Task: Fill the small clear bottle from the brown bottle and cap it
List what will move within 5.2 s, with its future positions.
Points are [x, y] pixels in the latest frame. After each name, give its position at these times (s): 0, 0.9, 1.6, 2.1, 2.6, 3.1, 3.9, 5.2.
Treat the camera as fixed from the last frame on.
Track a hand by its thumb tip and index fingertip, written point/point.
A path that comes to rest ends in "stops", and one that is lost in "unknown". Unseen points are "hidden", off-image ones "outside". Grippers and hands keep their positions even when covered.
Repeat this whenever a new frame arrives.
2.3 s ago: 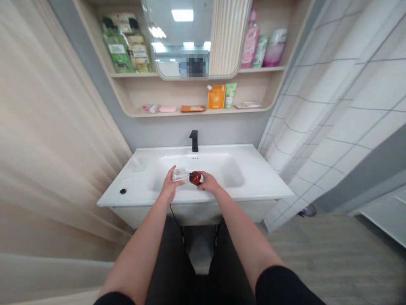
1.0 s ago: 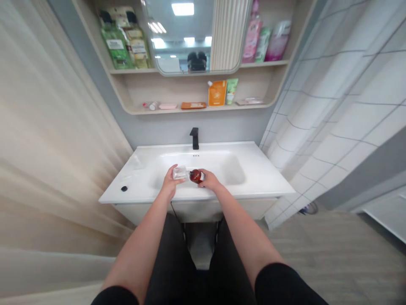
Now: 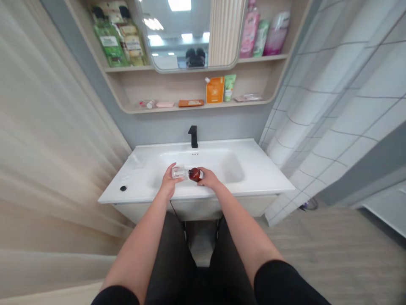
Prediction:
brown bottle with white label: [195, 175] [196, 175] [196, 174] [196, 173] [196, 172] [196, 171] [198, 170] [201, 168]
small clear bottle: [180, 171] [179, 171] [179, 170] [179, 168] [180, 167] [181, 164] [185, 159] [192, 153]
left hand: [184, 179]/[176, 164] [184, 179]/[176, 163] [184, 177]/[177, 162] [184, 175]/[179, 159] [185, 173]/[180, 156] [185, 171]/[181, 152] [188, 168]/[187, 148] [192, 162]/[196, 143]
right hand: [198, 184]/[195, 170] [199, 184]/[195, 170] [198, 184]/[195, 169] [197, 182]/[195, 168] [195, 182]/[195, 167] [194, 181]/[196, 166] [195, 179]/[197, 165] [195, 176]/[200, 161]

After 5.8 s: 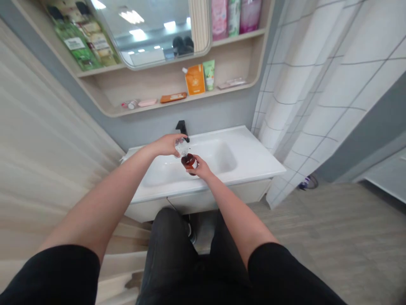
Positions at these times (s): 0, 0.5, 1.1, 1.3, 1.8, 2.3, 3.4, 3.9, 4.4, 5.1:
brown bottle with white label: [190, 163] [189, 163] [190, 163] [190, 162] [192, 162] [230, 150] [249, 146] stops
small clear bottle: [182, 147] [182, 148] [184, 146] [178, 147] [165, 167] [168, 170] [175, 170] [189, 168] stops
white pump cap with tube: [119, 180] [119, 180] [119, 180] [119, 180] [119, 180] [119, 180] [119, 180] [119, 180] [141, 176] [176, 170]
left hand: [180, 157]/[187, 138] [179, 157]/[186, 137] [181, 156]/[189, 137] [180, 157]/[181, 140] [170, 171]/[163, 165] [172, 175]/[165, 169] [178, 177]/[173, 167] [161, 170]/[161, 167] unknown
right hand: [186, 171]/[189, 156] [186, 171]/[189, 156] [186, 170]/[190, 155] [186, 171]/[189, 155] [187, 169]/[193, 155] [223, 154]/[233, 143] [182, 178]/[185, 163] [186, 175]/[190, 164] [186, 176]/[190, 165] [189, 178]/[187, 164]

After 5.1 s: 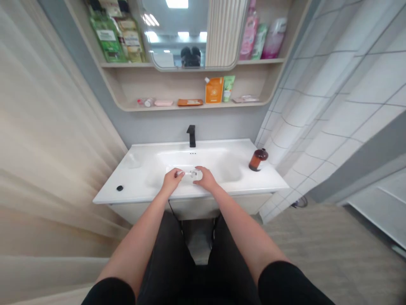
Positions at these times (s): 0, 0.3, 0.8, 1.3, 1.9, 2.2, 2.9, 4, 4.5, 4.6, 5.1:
small clear bottle: [197, 175] [197, 176] [197, 176] [197, 176] [197, 176] [197, 176] [196, 175] [145, 161] [129, 160] [129, 160] [130, 168]
left hand: [184, 172]/[183, 173] [191, 176]/[192, 173] [189, 178]/[191, 171] [190, 178]/[190, 169] [190, 178]/[191, 174] [190, 177]/[190, 173] [192, 178]/[191, 171] [155, 164]/[140, 157] [138, 166]/[124, 162] [134, 165]/[119, 161] [123, 187]/[123, 182]
right hand: [194, 183]/[194, 168] [193, 184]/[194, 170] [191, 184]/[192, 170] [192, 184]/[193, 169] [192, 183]/[193, 170] [192, 184]/[192, 170] [193, 184]/[193, 170] [193, 178]/[196, 166] [195, 177]/[196, 169] [195, 177]/[196, 170] [203, 175]/[203, 170]

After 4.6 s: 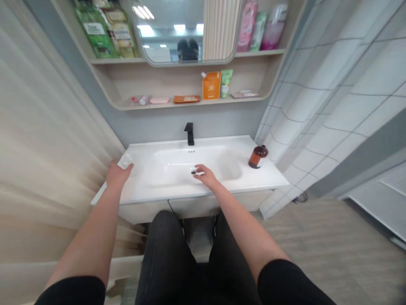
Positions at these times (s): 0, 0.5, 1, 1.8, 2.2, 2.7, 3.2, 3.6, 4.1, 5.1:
brown bottle with white label: [258, 157] [258, 157] [258, 156] [237, 176] [207, 220] [209, 233] [209, 231] [206, 225] [207, 229] [197, 220]
black screw cap: [117, 188] [116, 186] [163, 178] [183, 180] [201, 213] [201, 235] [202, 231] [200, 225] [203, 231] [195, 212]
left hand: [131, 166]/[115, 162] [121, 188]/[121, 183] [169, 179]/[166, 176] [184, 182]/[184, 179] [198, 210]/[198, 203] [200, 224]/[202, 220] [203, 223]/[201, 223] [198, 221]/[200, 219] [194, 227]/[204, 217] [203, 231]/[195, 201]
right hand: [193, 176]/[195, 168] [202, 174]/[201, 169] [249, 161]/[269, 154] [230, 180]/[237, 169] [199, 234]/[203, 202] [199, 248]/[203, 216] [200, 247]/[204, 216] [196, 241]/[203, 211] [197, 247]/[203, 215] [190, 240]/[200, 201]

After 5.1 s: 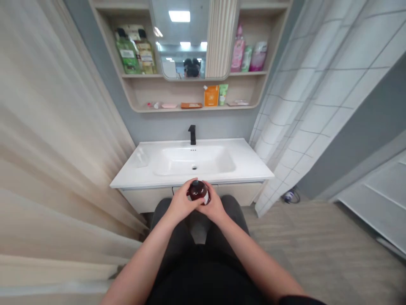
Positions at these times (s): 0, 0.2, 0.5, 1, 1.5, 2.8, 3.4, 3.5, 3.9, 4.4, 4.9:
brown bottle with white label: [198, 192] [172, 180] [135, 167] [131, 167] stops
small clear bottle: [141, 159] [141, 159] [141, 159] [141, 159] [141, 159] [191, 165] stops
black screw cap: [197, 185] [166, 172] [129, 160] [126, 159] stops
left hand: [202, 198]/[197, 178] [177, 179]/[169, 167] [141, 165]/[133, 162] [152, 166]/[150, 162] [172, 171]/[172, 172] [185, 161]/[184, 162] [192, 165]/[192, 162] [193, 165]/[193, 162] [195, 167]/[191, 163] stops
right hand: [192, 206]/[201, 181] [198, 193]/[201, 177] [219, 182]/[220, 177] [221, 164]/[221, 163] [219, 169]/[219, 168] [204, 170]/[204, 160] [190, 174]/[191, 164] stops

